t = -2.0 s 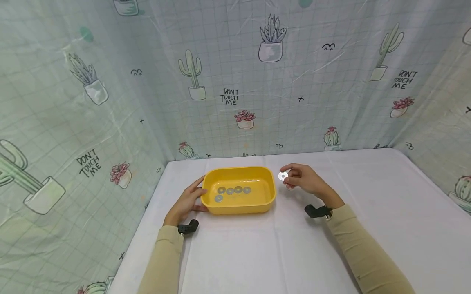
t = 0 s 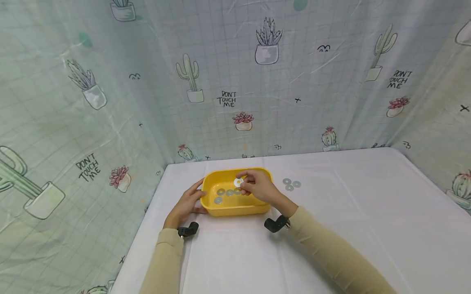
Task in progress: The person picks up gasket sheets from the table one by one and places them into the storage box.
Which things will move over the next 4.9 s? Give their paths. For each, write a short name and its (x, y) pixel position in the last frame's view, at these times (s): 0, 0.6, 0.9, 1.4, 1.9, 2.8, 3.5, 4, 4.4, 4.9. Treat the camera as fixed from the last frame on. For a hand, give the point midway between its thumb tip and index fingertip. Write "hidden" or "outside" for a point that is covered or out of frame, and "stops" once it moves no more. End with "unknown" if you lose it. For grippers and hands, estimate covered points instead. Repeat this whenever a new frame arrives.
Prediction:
small silver ring gasket: (238, 182) (232, 190) (231, 194) (231, 199) stops
right hand: (237, 182) (231, 189) (230, 193) (231, 198) (230, 196) (273, 164) (299, 177) (296, 184) stops

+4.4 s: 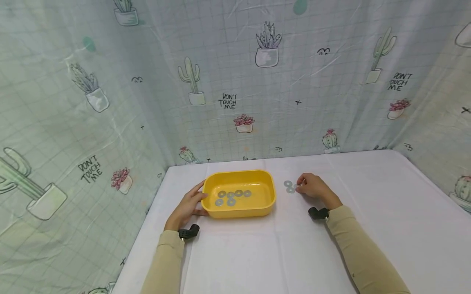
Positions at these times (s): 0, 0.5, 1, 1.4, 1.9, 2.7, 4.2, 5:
small silver ring gasket: (297, 187) (297, 187) (298, 187) (298, 186) (298, 185) (293, 176) (263, 174) (251, 185)
right hand: (297, 188) (297, 189) (297, 188) (296, 187) (296, 185) (292, 174) (263, 174) (250, 185)

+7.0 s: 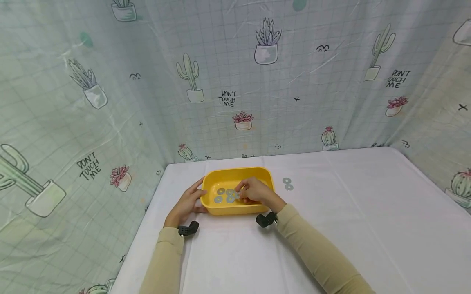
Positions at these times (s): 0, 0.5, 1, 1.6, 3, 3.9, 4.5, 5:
right hand: (236, 195) (237, 197) (237, 193) (234, 178) (286, 178) stops

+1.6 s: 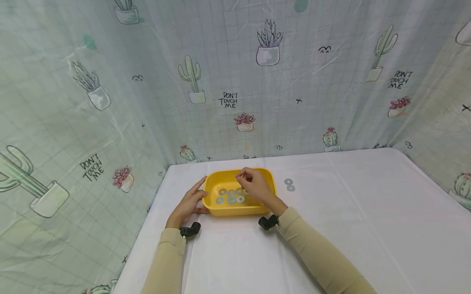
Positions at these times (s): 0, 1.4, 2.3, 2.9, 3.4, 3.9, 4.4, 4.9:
small silver ring gasket: (288, 181) (288, 181) (288, 182) (289, 181) (289, 180) (289, 178) (286, 172) (283, 168)
right hand: (235, 179) (288, 179) (288, 184) (287, 182) (287, 180) (289, 177) (286, 171) (282, 167)

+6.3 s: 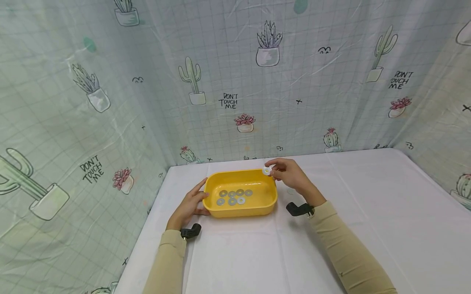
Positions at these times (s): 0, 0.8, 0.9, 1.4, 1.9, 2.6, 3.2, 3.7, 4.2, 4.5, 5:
small silver ring gasket: (266, 171) (254, 179) (252, 182) (250, 188) (250, 193) (248, 197) (252, 196) (251, 194) (250, 195) (250, 198) (250, 201)
right hand: (267, 169) (253, 179) (252, 181) (250, 186) (249, 191) (247, 195) (250, 194) (250, 190) (248, 193) (249, 196) (248, 191)

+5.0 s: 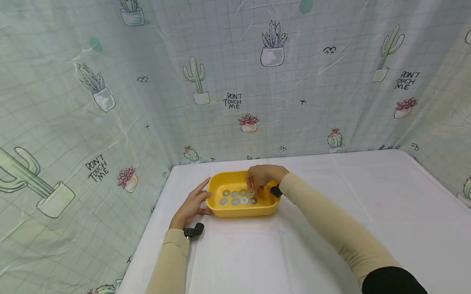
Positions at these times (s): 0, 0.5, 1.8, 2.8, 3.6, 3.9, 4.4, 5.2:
small silver ring gasket: (295, 191) (295, 191) (295, 191) (294, 191) (293, 190) (293, 190) (293, 189) (283, 180)
right hand: (251, 191) (273, 169) (293, 190) (293, 193) (292, 191) (291, 190) (293, 187) (284, 178)

